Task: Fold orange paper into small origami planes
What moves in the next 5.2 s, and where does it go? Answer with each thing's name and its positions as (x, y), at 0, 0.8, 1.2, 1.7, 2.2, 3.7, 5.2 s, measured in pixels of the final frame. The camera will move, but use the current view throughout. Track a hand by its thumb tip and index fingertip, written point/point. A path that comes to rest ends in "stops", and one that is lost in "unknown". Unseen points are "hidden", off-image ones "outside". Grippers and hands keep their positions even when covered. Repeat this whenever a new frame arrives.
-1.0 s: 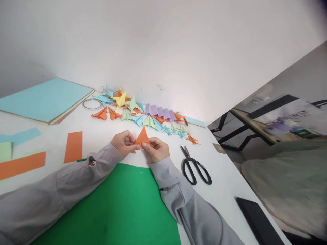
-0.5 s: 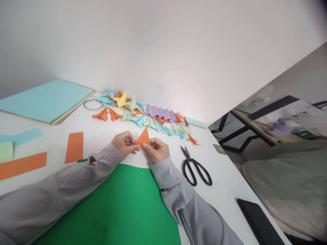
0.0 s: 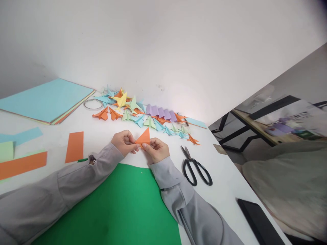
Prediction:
left hand: (144, 147)/(133, 142) (143, 144)/(132, 141) (143, 144)/(131, 140) (143, 146)/(130, 141) (142, 145)/(130, 142) (143, 146)/(132, 142) (144, 149)/(138, 155)

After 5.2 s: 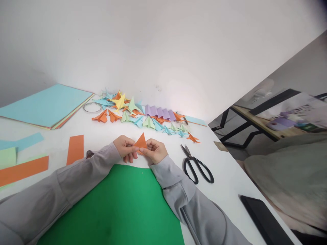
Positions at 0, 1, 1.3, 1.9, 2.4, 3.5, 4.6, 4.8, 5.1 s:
folded orange paper: (141, 143) (140, 139) (140, 139) (141, 139) (140, 138) (139, 136) (137, 134) (139, 136) (138, 139)
left hand: (143, 149)/(138, 155) (143, 146)/(137, 151) (142, 144)/(137, 150) (143, 146)/(138, 152) (142, 144)/(138, 150) (144, 141)/(137, 147) (140, 136)/(135, 143) (141, 140)/(137, 146) (140, 148)/(138, 151)
right hand: (139, 150)/(144, 147) (139, 146)/(141, 147) (139, 146)/(142, 148) (140, 145)/(142, 148) (139, 143)/(139, 149) (139, 142)/(147, 151) (149, 136)/(152, 147) (142, 142)/(144, 146) (140, 147)/(141, 148)

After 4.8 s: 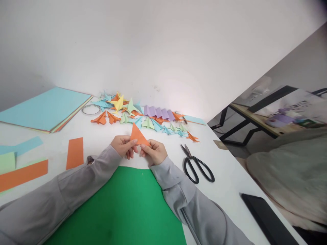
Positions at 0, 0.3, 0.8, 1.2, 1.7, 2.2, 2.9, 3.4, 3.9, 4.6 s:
folded orange paper: (138, 137) (138, 140) (137, 144) (139, 144) (137, 137) (138, 140) (142, 142) (141, 141) (142, 141) (140, 140)
left hand: (141, 141)/(136, 148) (140, 149)/(138, 152) (138, 153)/(137, 154) (139, 152)/(139, 153) (143, 147)/(140, 148) (143, 148)/(139, 150) (145, 151)/(141, 153) (145, 150)/(139, 154) (144, 149)/(139, 153) (141, 149)/(138, 152)
right hand: (142, 143)/(143, 147) (139, 148)/(141, 149) (139, 154)/(142, 154) (140, 154)/(145, 154) (147, 141)/(147, 144) (143, 145)/(151, 148) (140, 147)/(144, 150) (142, 143)/(145, 151) (140, 147)/(142, 151) (145, 143)/(148, 148)

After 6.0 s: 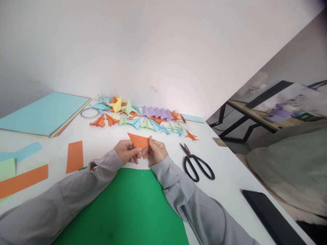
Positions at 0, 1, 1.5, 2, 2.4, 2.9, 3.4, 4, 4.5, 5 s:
folded orange paper: (139, 142) (142, 143) (143, 142) (143, 139) (143, 143) (143, 146) (143, 149) (142, 154) (143, 156) (139, 145)
left hand: (145, 150)/(139, 152) (145, 153)/(139, 155) (146, 152)/(140, 155) (140, 143)/(136, 148) (139, 140)/(134, 146) (141, 147)/(136, 151) (140, 145)/(135, 150) (141, 147)/(138, 151) (142, 149)/(138, 153) (137, 138)/(133, 144)
right hand: (149, 135)/(144, 153) (139, 147)/(140, 149) (141, 144)/(143, 150) (142, 143)/(143, 150) (139, 146)/(140, 143) (140, 147)/(138, 144) (139, 150)/(137, 148) (140, 146)/(139, 150) (147, 140)/(145, 148) (144, 143)/(140, 148)

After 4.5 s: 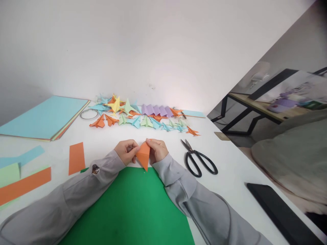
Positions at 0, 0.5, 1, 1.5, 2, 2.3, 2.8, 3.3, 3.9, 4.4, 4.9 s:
folded orange paper: (144, 154) (139, 144) (143, 144) (141, 142) (138, 144) (139, 144) (139, 144) (140, 144) (143, 144) (147, 146) (146, 148)
left hand: (142, 148)/(138, 152) (136, 137)/(133, 143) (140, 142)/(136, 150) (140, 144)/(135, 144) (140, 142)/(137, 143) (140, 141)/(137, 142) (140, 141)/(137, 143) (138, 141)/(135, 139) (141, 150)/(144, 139) (145, 153)/(143, 138) (146, 156)/(144, 143)
right hand: (146, 138)/(145, 146) (143, 141)/(140, 147) (141, 143)/(143, 146) (142, 144)/(139, 143) (139, 148)/(137, 142) (139, 146)/(138, 143) (140, 146)/(138, 143) (143, 144)/(139, 141) (143, 146)/(143, 138) (145, 147)/(142, 145) (145, 148)/(142, 147)

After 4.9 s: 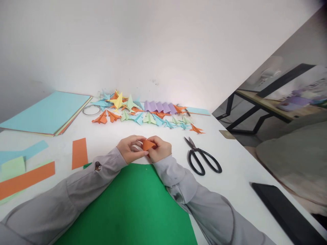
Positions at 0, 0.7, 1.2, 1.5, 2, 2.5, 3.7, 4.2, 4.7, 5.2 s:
folded orange paper: (148, 145) (143, 143) (144, 144) (144, 143) (142, 142) (141, 140) (139, 147) (140, 150) stops
left hand: (148, 152)/(147, 139) (139, 140)/(142, 135) (142, 148)/(143, 135) (141, 150)/(143, 134) (139, 137)/(144, 136) (140, 141)/(141, 134) (145, 147)/(143, 148) (144, 147)/(143, 147) (145, 147)/(143, 145) (143, 143)/(143, 145)
right hand: (147, 144)/(145, 144) (147, 140)/(145, 137) (147, 143)/(144, 136) (146, 143)/(144, 136) (146, 145)/(144, 134) (145, 144)/(145, 134) (143, 143)/(143, 144) stops

